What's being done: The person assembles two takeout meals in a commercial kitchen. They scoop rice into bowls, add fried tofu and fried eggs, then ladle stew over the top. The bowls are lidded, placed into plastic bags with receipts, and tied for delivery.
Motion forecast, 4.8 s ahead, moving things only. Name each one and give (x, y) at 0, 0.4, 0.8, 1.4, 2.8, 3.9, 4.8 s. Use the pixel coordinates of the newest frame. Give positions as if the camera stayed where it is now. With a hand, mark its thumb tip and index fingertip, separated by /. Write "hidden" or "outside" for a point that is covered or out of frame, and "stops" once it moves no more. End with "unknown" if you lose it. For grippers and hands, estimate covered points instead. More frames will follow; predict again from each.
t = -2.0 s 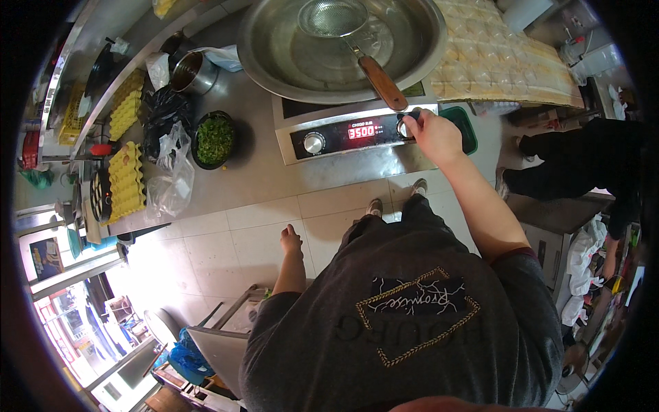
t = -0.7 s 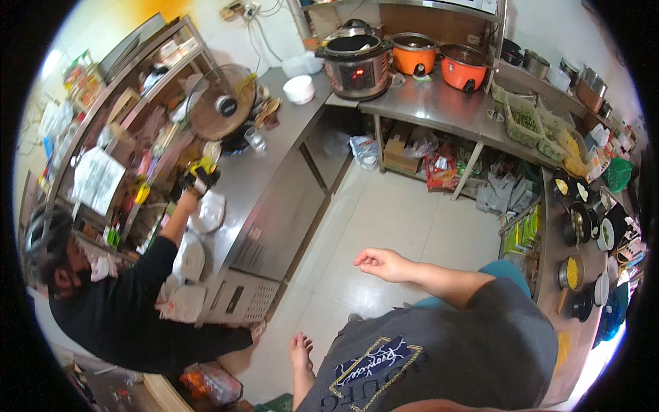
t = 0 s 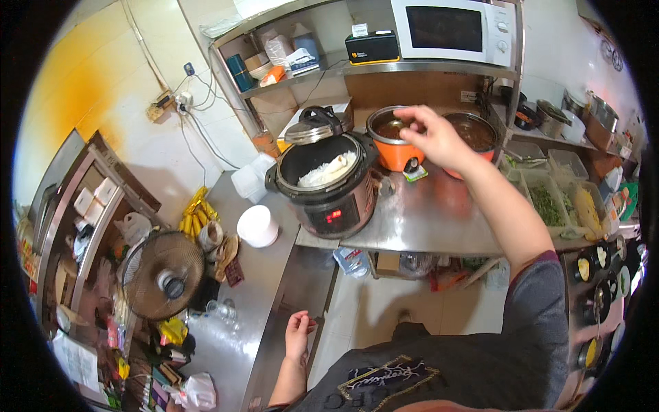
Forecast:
white paper receipt: (359, 30) (358, 29) (304, 126) (334, 151) (439, 208) stops
white takeout bowl: (256, 224) (256, 224) (256, 224) (256, 224) (231, 225) (252, 197) (291, 161)
white rice paddle: (332, 170) (332, 170) hidden hidden (334, 174) (336, 180) (304, 149)
left hand: (305, 317)/(307, 314) (276, 258)/(275, 255) (296, 143)/(301, 138) (317, 128)/(327, 124) (235, 242)/(239, 244) (236, 217)/(243, 215) (271, 171)/(286, 169)
right hand: (405, 134)/(398, 112) (370, 31)/(370, 25) (326, 155)/(318, 146) (355, 178)/(347, 166) (340, 177)/(335, 169) (345, 185)/(345, 188) (314, 145)/(309, 145)

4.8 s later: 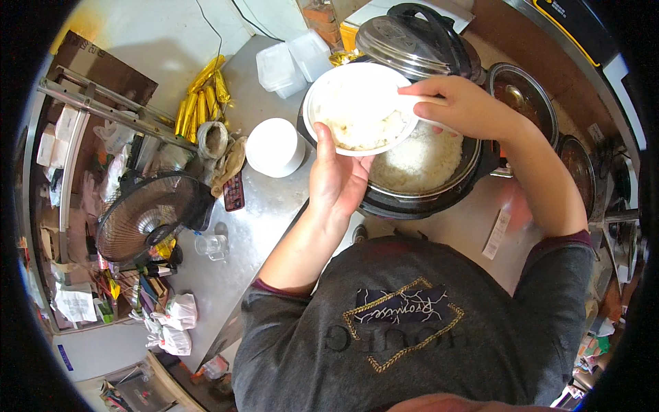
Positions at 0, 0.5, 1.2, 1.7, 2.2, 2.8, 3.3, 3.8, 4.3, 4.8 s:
white takeout bowl: (360, 108) (358, 106) (328, 113) (297, 170) (383, 242) (495, 276) (535, 296) (536, 292) (542, 291) (548, 290)
white rice paddle: (396, 106) (372, 108) (399, 121) (408, 96) (484, 174) hidden hidden hidden hidden hidden
metal serving spoon: hidden hidden hidden hidden hidden hidden (580, 292) (575, 305) (570, 311) (567, 312)
left hand: (314, 123)/(345, 109) (327, 127)/(340, 110) (316, 142)/(311, 120) (283, 210)/(291, 178) (353, 265)/(370, 228) (491, 290)/(491, 271) (539, 307)/(534, 289) (540, 301)/(536, 284) unknown
right hand: (419, 109)/(406, 94) (403, 126)/(389, 100) (419, 136)/(405, 110) (437, 118)/(424, 92) (477, 274)/(512, 257) (556, 348)/(561, 342) (569, 311)/(574, 298) (563, 324)/(567, 312) (557, 333)/(562, 321) (560, 331)/(563, 319)

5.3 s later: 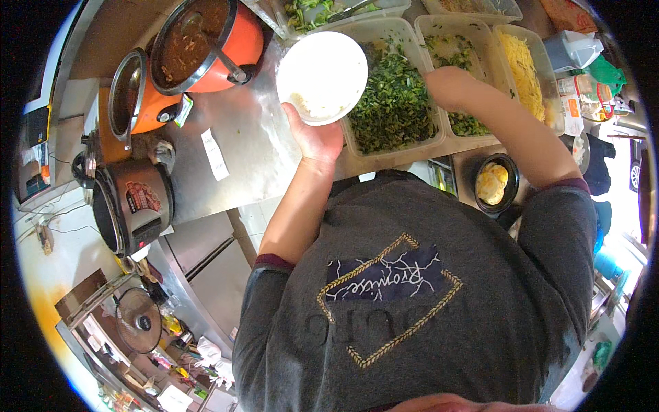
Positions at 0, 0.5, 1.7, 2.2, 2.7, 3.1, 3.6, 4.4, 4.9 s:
white takeout bowl: (321, 77) (299, 91) (320, 93) (320, 90) (308, 101) (275, 152) (242, 151) (198, 151) (190, 149)
metal serving spoon: (405, 92) (407, 97) (407, 68) (353, 77) (382, 55) (379, 88) stops
long metal ladle: (218, 51) (218, 51) (218, 51) (218, 51) (218, 51) (218, 51) (169, 30) (181, 48) (180, 50)
left hand: (280, 103)/(303, 79) (259, 117)/(281, 91) (276, 110)/(301, 89) (274, 109)/(301, 89) (269, 124)/(294, 102) (237, 182)/(259, 152) unknown
right hand: (442, 94)/(436, 84) (423, 104)/(416, 107) (431, 82)/(417, 61) (403, 116)/(385, 95) (421, 103)/(411, 80) (276, 43)/(279, 33) (230, 1)/(206, 5) (233, 16)/(235, 19) (238, 31)/(232, 28)

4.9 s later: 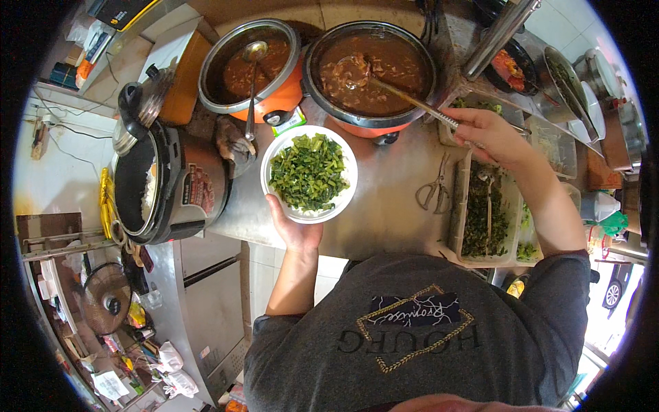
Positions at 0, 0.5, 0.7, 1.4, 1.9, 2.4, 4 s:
white takeout bowl: (310, 181) (305, 174) (304, 170) (303, 155) (323, 98) (324, 94) (370, 214)
long metal ladle: (412, 100) (412, 109) (410, 111) (416, 113) (413, 101) (402, 97) (424, 101)
right hand: (460, 129)/(442, 111) (461, 125)/(441, 116) (461, 143)/(443, 125) (467, 138)/(448, 126) (489, 162)/(469, 134) (469, 176)/(461, 138) (607, 165)/(612, 155)

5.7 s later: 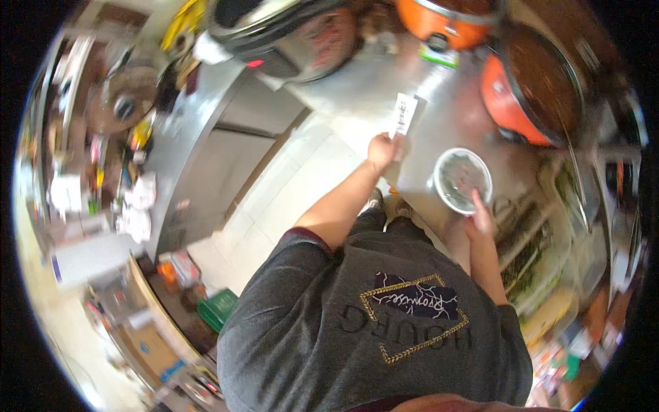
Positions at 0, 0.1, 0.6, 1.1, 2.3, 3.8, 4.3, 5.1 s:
white paper receipt: (403, 116) (359, 139) (205, 235) (181, 288) (156, 307) (153, 186) stops
white takeout bowl: (462, 181) (437, 170) (230, 230) (184, 265) (152, 290) (148, 178) stops
clear round lid: (462, 179) (433, 170) (215, 237) (175, 266) (149, 289) (148, 177) stops
tied white takeout bag: hidden hidden (137, 225) (137, 225) (144, 253) stops
white plastic bag with green print: hidden hidden hidden hidden hidden (75, 188) (79, 209) (141, 220)
left hand: (402, 136)/(397, 132) (368, 153)/(373, 155) (218, 238)/(229, 226) (189, 276)/(194, 270) (158, 299)/(164, 295) (141, 197)/(142, 194) (97, 218)/(97, 209) (138, 228)/(134, 230)
right hand: (473, 193)/(471, 189) (454, 178)/(447, 175) (234, 222)/(235, 214) (156, 201)/(156, 196) (140, 251)/(147, 248) (79, 182)/(78, 183) (91, 217)/(88, 215) (144, 200)/(147, 199)

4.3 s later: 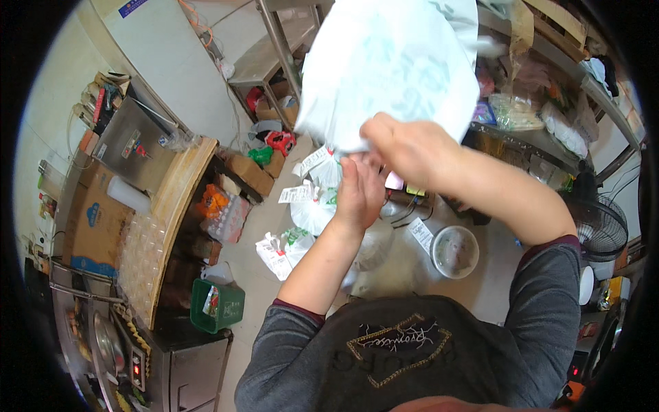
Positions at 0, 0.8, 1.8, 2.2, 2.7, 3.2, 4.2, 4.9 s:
white takeout bowl: (454, 252) (454, 252) (454, 252) (454, 252) (454, 252) (452, 247) (431, 264) (431, 264)
clear round lid: (454, 251) (454, 251) (454, 251) (454, 251) (454, 251) (452, 246) (431, 263) (431, 263)
white plastic bag with green print: (389, 77) (388, 270) (458, 264) (417, 300) (414, 295) (412, 294) (421, 272) (423, 269)
left hand: (366, 155)/(377, 137) (369, 272)/(352, 254) (397, 286)/(410, 264) (376, 303)/(379, 294) (387, 279)/(388, 275) (379, 274)/(380, 274) (407, 275)/(400, 265) (410, 288)/(410, 279)
right hand: (382, 148)/(383, 129) (428, 266)/(429, 269) (490, 282)/(491, 269) (470, 285)/(461, 278) (413, 301)/(415, 287) (463, 251)/(466, 242) (421, 217)/(422, 216) (378, 125)/(382, 121)

